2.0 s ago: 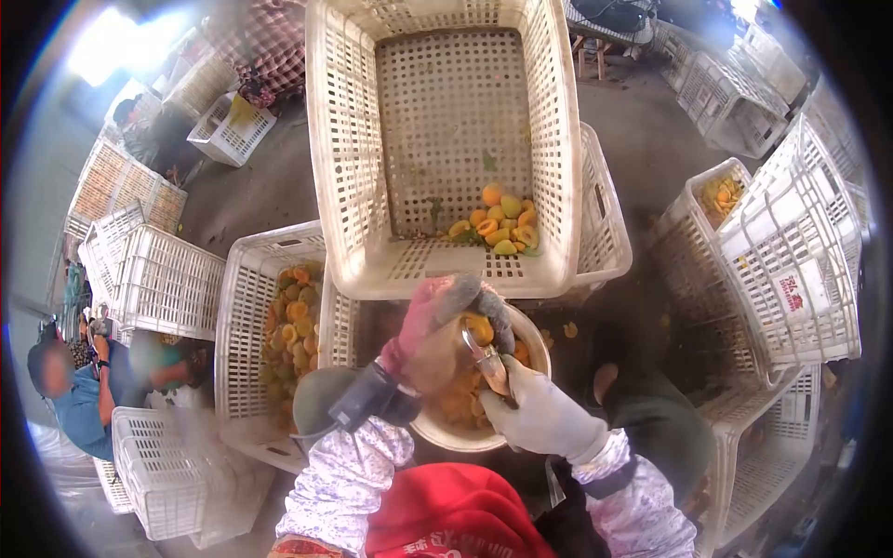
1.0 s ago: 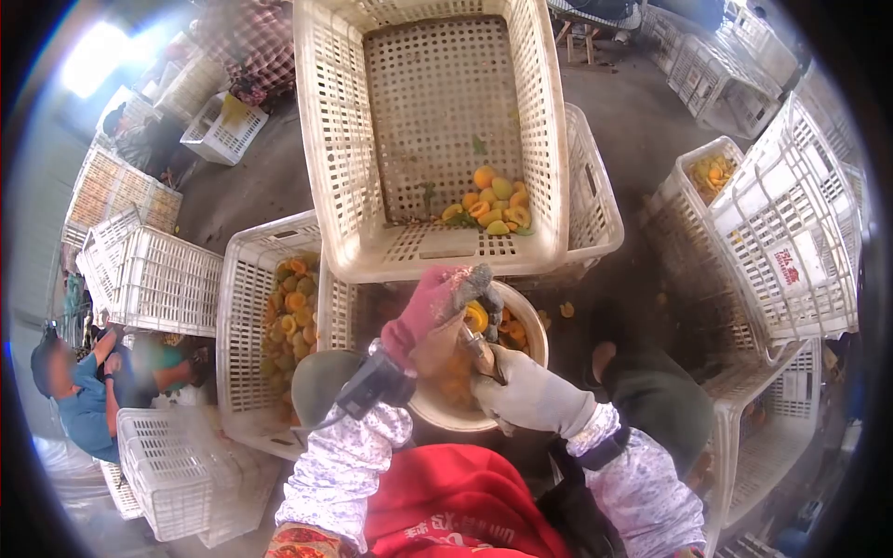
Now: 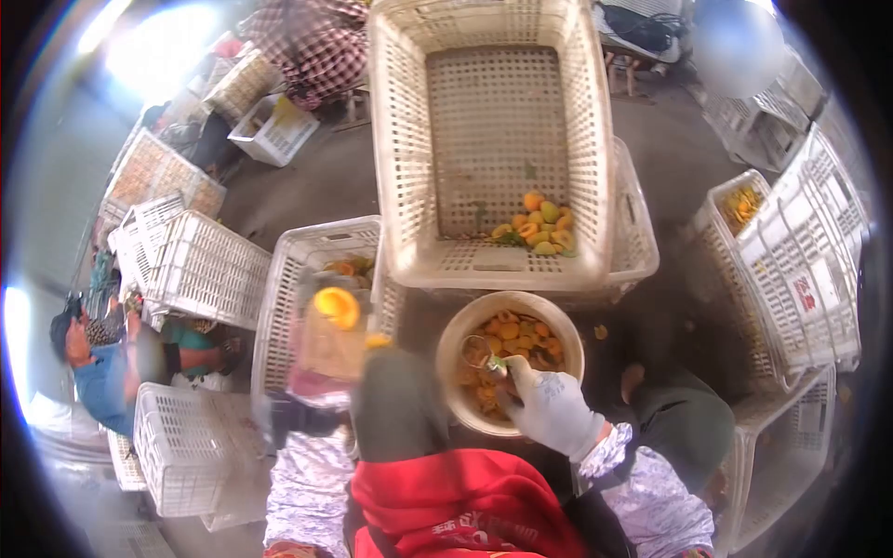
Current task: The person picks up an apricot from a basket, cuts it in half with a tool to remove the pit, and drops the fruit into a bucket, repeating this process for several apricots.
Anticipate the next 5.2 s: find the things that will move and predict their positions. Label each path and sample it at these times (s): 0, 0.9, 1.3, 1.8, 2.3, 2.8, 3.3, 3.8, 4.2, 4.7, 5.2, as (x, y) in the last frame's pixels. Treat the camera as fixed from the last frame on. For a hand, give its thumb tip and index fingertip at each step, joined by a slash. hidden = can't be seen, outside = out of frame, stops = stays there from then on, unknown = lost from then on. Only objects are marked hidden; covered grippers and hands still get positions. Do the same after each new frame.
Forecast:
metal loop pitting tool: (494, 364) (568, 388) (585, 381) (588, 316) (555, 309) (541, 319) (538, 331) (532, 342) (515, 381) (538, 396) (558, 356)
apricot half: hidden hidden hidden (549, 227) (538, 282) (528, 285) (529, 299) (529, 302) (390, 294) hidden hidden
left hand: (358, 298)/(358, 288) (526, 220)/(520, 212) (552, 229)/(549, 210) (532, 217)/(553, 204) (539, 289)/(549, 252) (513, 268)/(539, 255) (511, 260)/(536, 273) (518, 263)/(541, 282) (381, 275)/(388, 266) (533, 235)/(515, 227) (510, 233)/(514, 223)
right hand: (502, 393)/(513, 373) (587, 401)/(589, 382) (608, 391)/(601, 371) (589, 342)/(602, 330) (556, 343)/(571, 311) (538, 340)/(554, 322) (536, 353)/(546, 333) (522, 374)/(525, 388) (528, 401)/(532, 393) (552, 410)/(557, 408) (555, 380)/(571, 373)

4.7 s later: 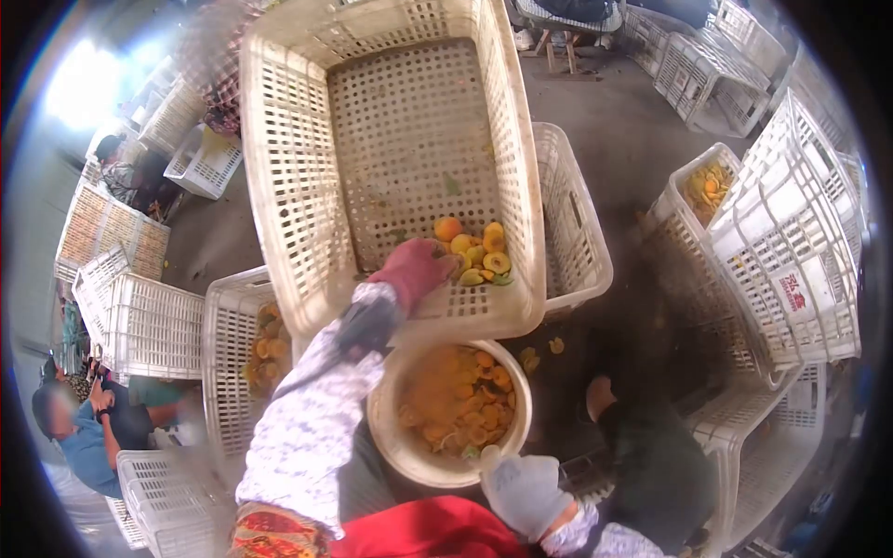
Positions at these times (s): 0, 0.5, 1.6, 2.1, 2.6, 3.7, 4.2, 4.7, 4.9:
metal loop pitting tool: (473, 455) (479, 430) (468, 401) (452, 400) (452, 417) (444, 443) (480, 447) (505, 441) (516, 406)
apricot half: hidden (414, 269) (439, 378) (422, 380) (411, 400) (305, 384) hidden hidden hidden
left hand: (452, 265)/(434, 255) (424, 269)/(429, 253) (421, 372)/(443, 339) (386, 343)/(430, 358) (398, 358)/(440, 368) (267, 369)/(305, 371) (352, 274)/(339, 259) (448, 261)/(435, 246) (453, 261)/(460, 250)
right hand: (490, 469)/(497, 465) (477, 457)/(496, 448) (469, 432)/(482, 413) (458, 432)/(471, 415) (449, 445)/(460, 426) (454, 465)/(468, 453) (491, 470)/(504, 462) (518, 459)/(530, 434) (515, 437)/(533, 424)

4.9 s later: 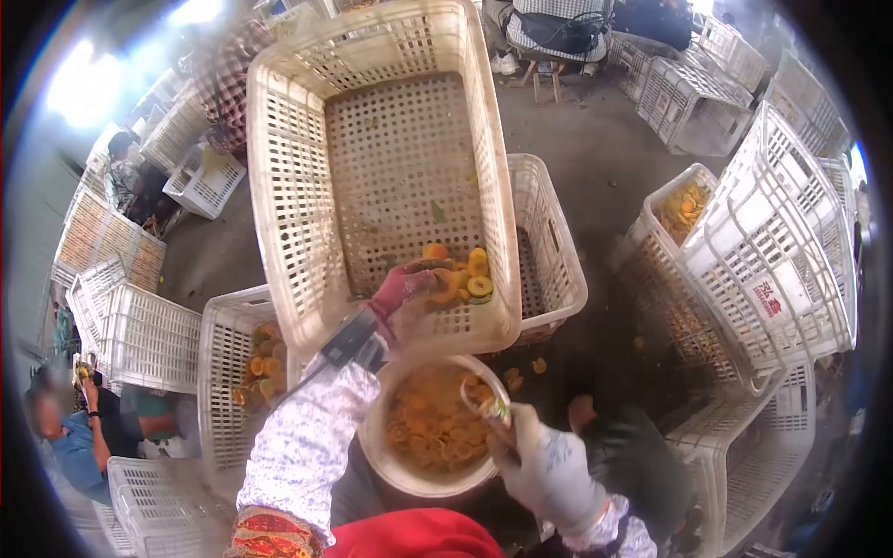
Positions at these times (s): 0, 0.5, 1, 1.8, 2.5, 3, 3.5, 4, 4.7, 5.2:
metal loop pitting tool: (493, 410) (466, 402) (455, 409) (457, 448) (461, 458) (457, 435) (457, 418) (449, 416) (439, 433) (432, 448)
apricot half: (442, 285) (443, 381) (430, 388) hidden hidden hidden hidden hidden hidden hidden
apricot half: (402, 289) (402, 289) (402, 289) (402, 289) (411, 282) (392, 307) (425, 398) (424, 395) (423, 411) (415, 398)
left hand: (437, 284)/(445, 274) (415, 371)/(455, 363) (401, 354)/(448, 367) (236, 376)/(240, 360) (413, 284)/(400, 280) (377, 300)/(394, 294) (400, 389)/(425, 377) (416, 387)/(433, 377) (405, 369)/(434, 385) (408, 372)/(420, 373)
right hand: (492, 439)/(508, 427) (470, 434)/(482, 412) (460, 439)/(472, 415) (465, 467)/(482, 457) (473, 479)/(484, 462) (455, 462)/(473, 454) (462, 446)/(475, 430) (451, 448)/(466, 423) (432, 465)/(439, 456) (426, 479)/(438, 492)

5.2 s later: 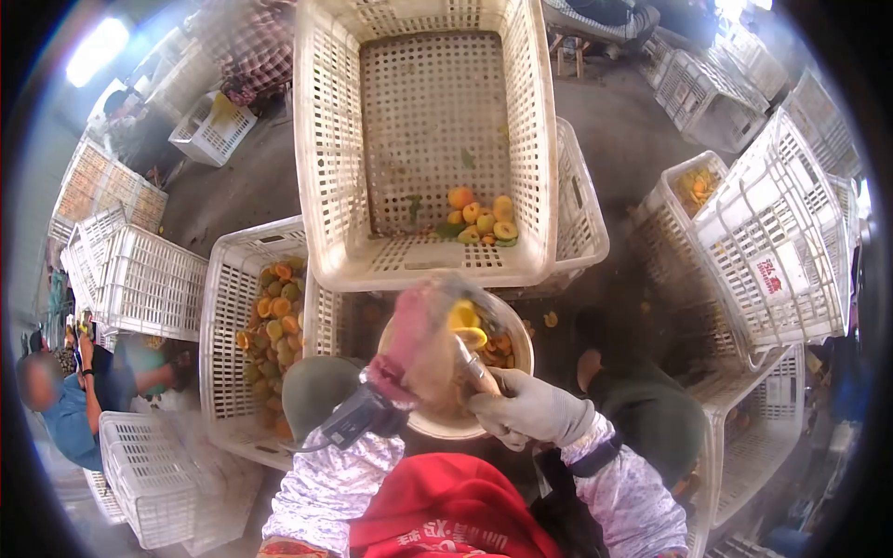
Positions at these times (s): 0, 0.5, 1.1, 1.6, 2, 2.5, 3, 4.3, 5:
metal loop pitting tool: (476, 371) (480, 399) (501, 392) (509, 339) (498, 345) (483, 358) (480, 374) (499, 379) (494, 396)
apricot half: hidden hidden hidden (488, 319) (481, 320) (473, 327) (469, 339) hidden hidden
left hand: (456, 292)/(463, 296) (307, 273)/(300, 257) (479, 234)/(472, 223) (453, 289)/(488, 292) (474, 298)/(498, 286) (469, 312)/(476, 287) (461, 330)/(474, 316) (482, 350)/(494, 328) (509, 239)/(505, 231)
right hand: (470, 404)/(480, 420) (493, 418)/(506, 409) (518, 408)/(526, 394) (508, 371)/(525, 354) (500, 371)/(515, 359) (486, 384)/(493, 362) (474, 409)/(482, 410) (501, 398)/(516, 394) (516, 407)/(522, 406)

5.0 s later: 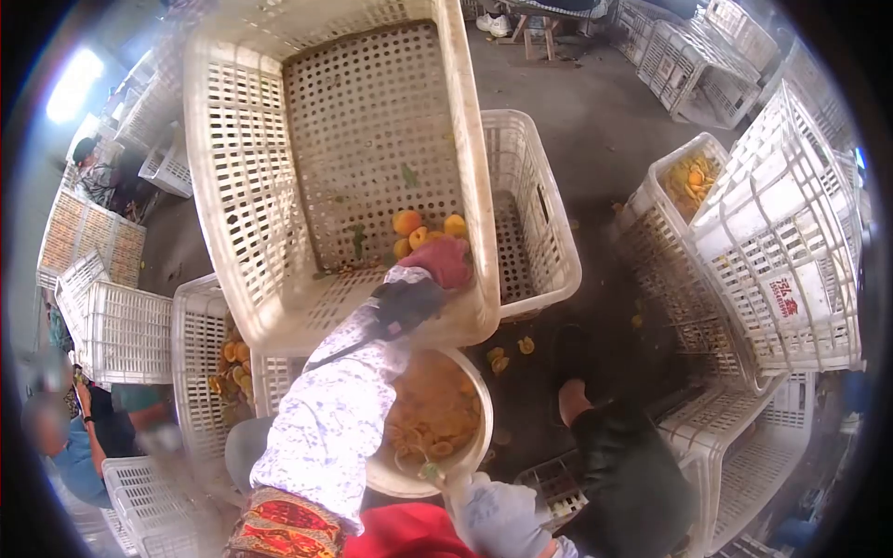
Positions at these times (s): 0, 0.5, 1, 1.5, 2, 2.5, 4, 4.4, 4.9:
metal loop pitting tool: (431, 473) (457, 438) (406, 447) (416, 435) (421, 424) (395, 463) (446, 477) (460, 479) (407, 411)
apricot half: (430, 281) (396, 310) (372, 426) (380, 424) (398, 397) (355, 456) hidden hidden hidden
left hand: (465, 266)/(463, 254) (375, 304)/(408, 277) (389, 426)/(379, 385) (361, 396)/(385, 393) (356, 376)/(389, 356) (338, 393)/(379, 401) (392, 252)/(394, 237) (413, 248)/(412, 231) (361, 383)/(366, 316)
right hand: (455, 486)/(464, 482) (457, 470)/(477, 457) (422, 479)/(429, 459) (426, 465)/(434, 443) (422, 462)/(434, 436) (392, 492)/(400, 487) (454, 500)/(461, 482) (469, 498)/(478, 476) (420, 451)/(426, 428)

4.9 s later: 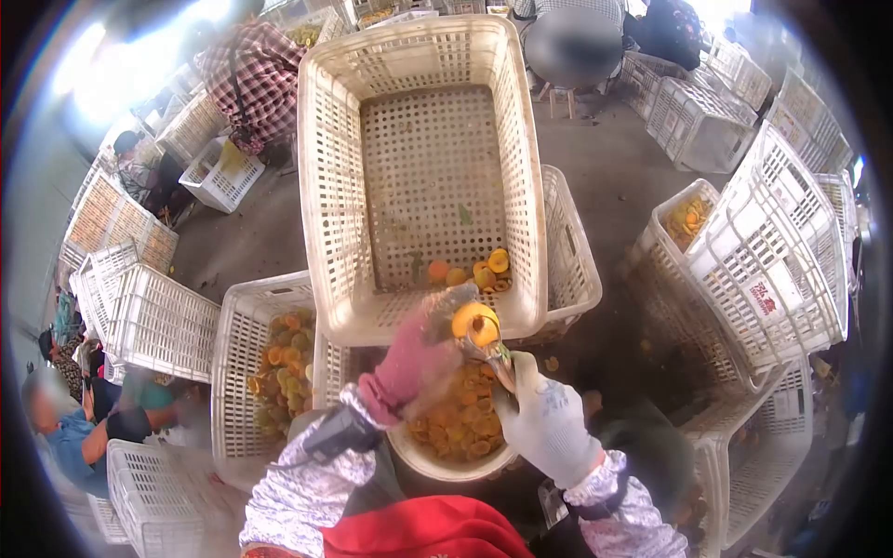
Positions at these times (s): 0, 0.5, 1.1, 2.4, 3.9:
metal loop pitting tool: (498, 359) (478, 371) (466, 395) (465, 413) (541, 422)
apricot half: (474, 325) (458, 355) (451, 367) (453, 376) hidden
left hand: (463, 341)/(470, 293) (452, 359)/(457, 320) (437, 339)/(456, 327) (443, 336)/(454, 320) (460, 281)/(454, 268)
right hand: (504, 393)/(513, 369) (483, 401)/(493, 382) (464, 421)/(464, 399) (458, 440)/(465, 446) (548, 436)/(553, 415)

